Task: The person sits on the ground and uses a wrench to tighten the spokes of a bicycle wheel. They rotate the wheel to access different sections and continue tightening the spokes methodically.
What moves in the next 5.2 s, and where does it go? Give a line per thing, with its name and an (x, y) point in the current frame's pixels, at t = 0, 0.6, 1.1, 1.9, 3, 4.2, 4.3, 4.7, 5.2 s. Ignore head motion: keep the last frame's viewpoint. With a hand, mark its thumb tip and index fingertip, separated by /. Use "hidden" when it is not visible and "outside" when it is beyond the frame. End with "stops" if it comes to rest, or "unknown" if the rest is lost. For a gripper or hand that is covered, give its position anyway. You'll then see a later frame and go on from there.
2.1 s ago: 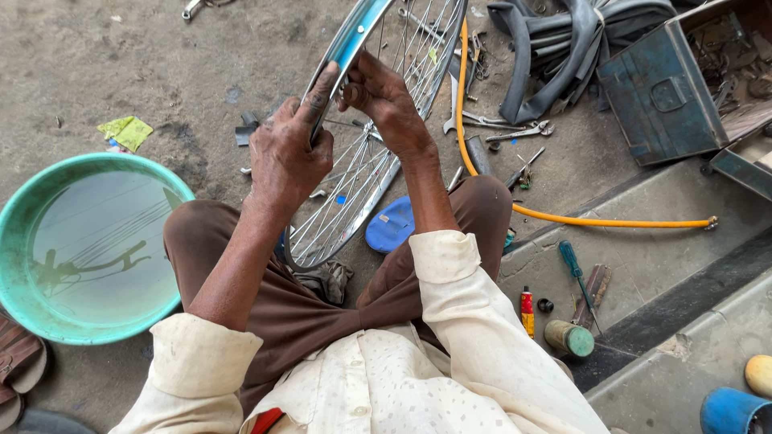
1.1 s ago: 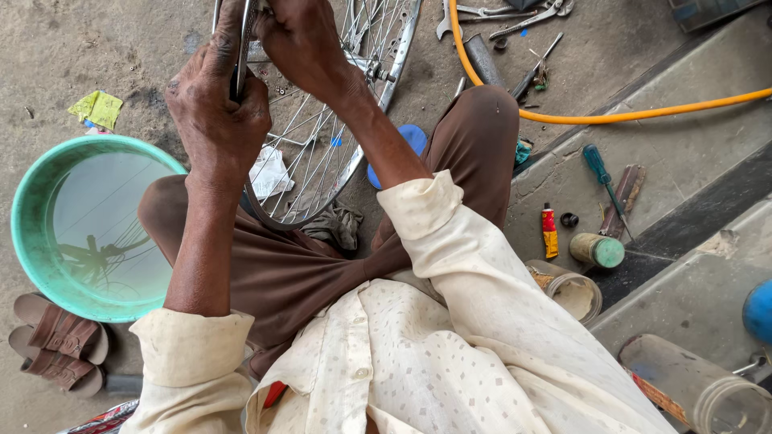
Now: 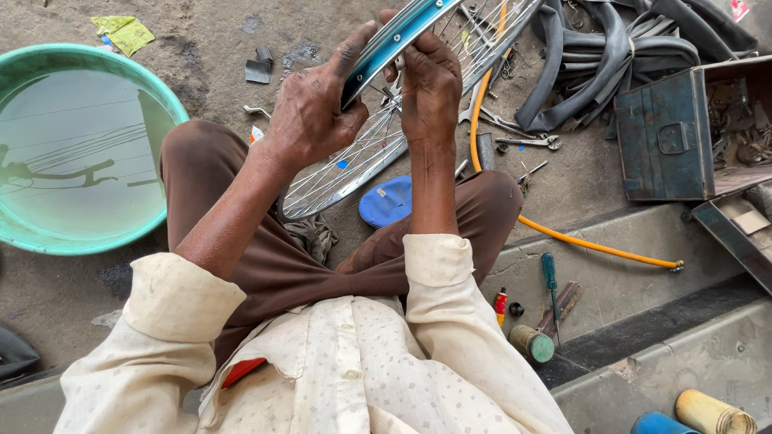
spoked bicycle wheel with blue and chrome rim: (398, 96) (399, 105) (402, 106) (419, 81) (416, 64) (418, 96) (414, 102) (409, 126) (407, 110)
small metal spoke wrench: (396, 63) (393, 71) (413, 67) (444, 60) (431, 26) (439, 73) (439, 77) hidden hidden
left hand: (349, 110)/(360, 18) (355, 119)/(379, 45) (360, 125)/(389, 54) (428, 76)/(437, 15) (420, 49)/outside (390, 133)/(413, 61) (386, 144)/(403, 75) (430, 111)/(450, 37) (424, 100)/(438, 21)
right hand: (411, 49)/(403, 27) (405, 45)/(393, 29) (402, 71)/(394, 35) (457, 55)/(460, 39) (429, 39)/(438, 12) (454, 61)/(450, 56) (455, 83)/(448, 75) (420, 105)/(418, 97) (413, 101)/(415, 91)

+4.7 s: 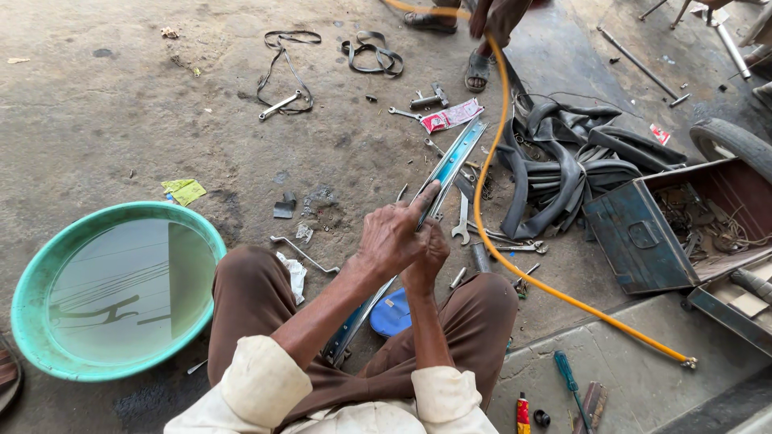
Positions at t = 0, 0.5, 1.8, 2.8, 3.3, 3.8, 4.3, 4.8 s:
spoked bicycle wheel with blue and chrome rim: (410, 239) (407, 227) (397, 213) (411, 200) (418, 189) (421, 191) (421, 205) (412, 211)
small metal spoke wrench: hidden hidden hidden (407, 193) (417, 192) (427, 192) (437, 191) hidden
left hand: (425, 227)/(432, 177) (420, 220)/(423, 168) (405, 202)/(402, 164) (403, 208)/(405, 175) (421, 182)/(415, 155) (425, 179)/(419, 155) (387, 247)/(395, 203) (418, 207)/(425, 154)
right hand: (418, 225)/(415, 219) (411, 221)/(413, 214) (408, 190)/(407, 185) (418, 180)/(411, 177) (415, 172)/(419, 160) (421, 173)/(425, 160) (438, 204)/(440, 197) (418, 199)/(421, 192)

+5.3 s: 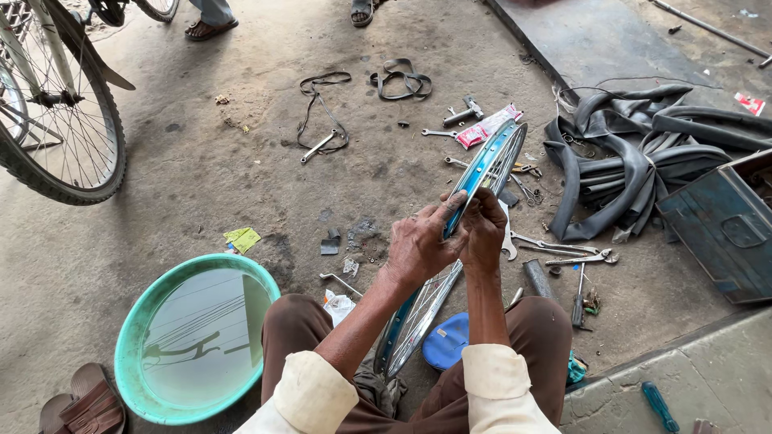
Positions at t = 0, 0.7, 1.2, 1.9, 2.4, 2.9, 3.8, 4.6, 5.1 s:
spoked bicycle wheel with blue and chrome rim: (450, 247) (449, 241) (440, 256) (447, 261) (452, 265) (444, 269) (460, 272) (468, 263) (469, 265)
small metal spoke wrench: hidden hidden (451, 216) hidden hidden (503, 250) hidden hidden hidden
left hand: (464, 234)/(461, 191) (450, 228)/(450, 189) (427, 215)/(429, 187) (439, 221)/(430, 189) (430, 217)/(435, 196) (453, 256)/(441, 227) (431, 212)/(426, 223) (452, 226)/(440, 259) (458, 220)/(435, 255)
right hand: (473, 198)/(470, 187) (454, 213)/(456, 201) (454, 231)/(449, 228) (430, 227)/(421, 222) (418, 244)/(421, 239) (518, 248)/(504, 241) (468, 261)/(462, 251) (481, 263)/(473, 269) (492, 250)/(475, 260)

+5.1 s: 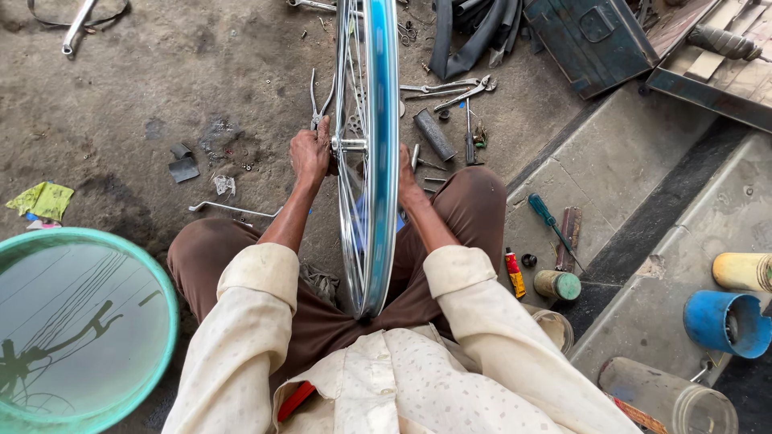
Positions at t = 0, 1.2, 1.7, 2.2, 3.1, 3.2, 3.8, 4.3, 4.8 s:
left hand: (338, 92)/(325, 143) (343, 109)/(329, 154) (342, 108)/(330, 154) (344, 104)/(330, 151) (339, 104)/(329, 148) (340, 105)/(329, 149) (336, 106)/(331, 147) (329, 108)/(318, 144) (329, 120)/(330, 157)
right hand: (389, 120)/(372, 137) (381, 136)/(367, 126) (375, 141)/(367, 124) (373, 120)/(377, 140) (374, 120)/(379, 140) (374, 118)/(379, 141) (375, 121)/(374, 155) (370, 115)/(371, 141) (368, 126)/(359, 144)

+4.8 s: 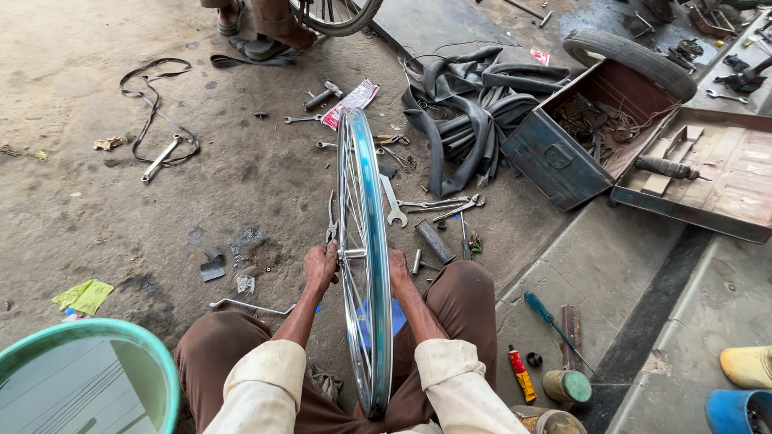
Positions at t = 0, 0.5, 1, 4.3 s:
spoked bicycle wheel with blue and chrome rim: (364, 256) (351, 250) (360, 215) (361, 205)
left hand: (339, 229)/(339, 259) (365, 188)/(343, 157) (354, 155)/(353, 134) (369, 99)/(352, 94)
right hand: (371, 232)/(363, 247) (374, 227)/(372, 243) (377, 222)/(369, 236) (437, 216)/(439, 211)

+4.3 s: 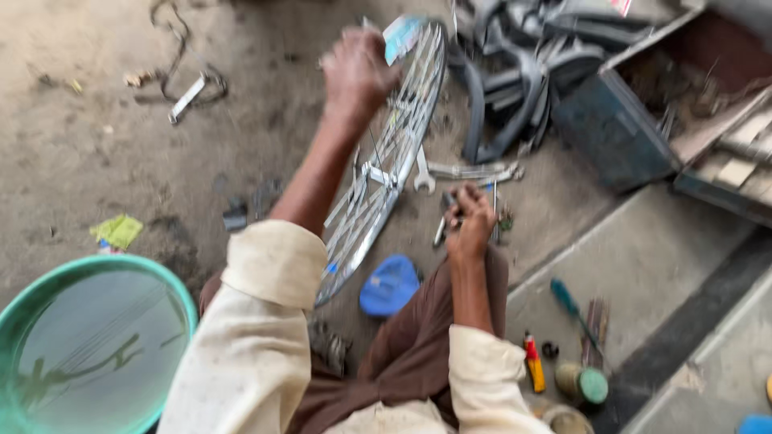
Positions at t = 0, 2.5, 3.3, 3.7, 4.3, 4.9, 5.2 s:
spoked bicycle wheel with blue and chrome rim: (380, 169) (401, 144) (413, 122) (376, 167) (344, 197) (347, 201) (383, 193)
small metal spoke wrench: (450, 200) hidden hidden hidden hidden (356, 166) (364, 202)
left hand: (399, 45)/(379, 38) (412, 39)/(413, 42) (434, 44)/(433, 43) (379, 57)/(368, 54) (308, 110)/(289, 109) (286, 255)/(259, 246) (345, 210)/(325, 192)
right hand: (464, 188)/(467, 182) (506, 107)/(549, 78) (313, 237)/(322, 162) (433, 102)/(437, 91) (384, 133)/(382, 131) (352, 165)/(355, 164) (371, 201)/(370, 202)

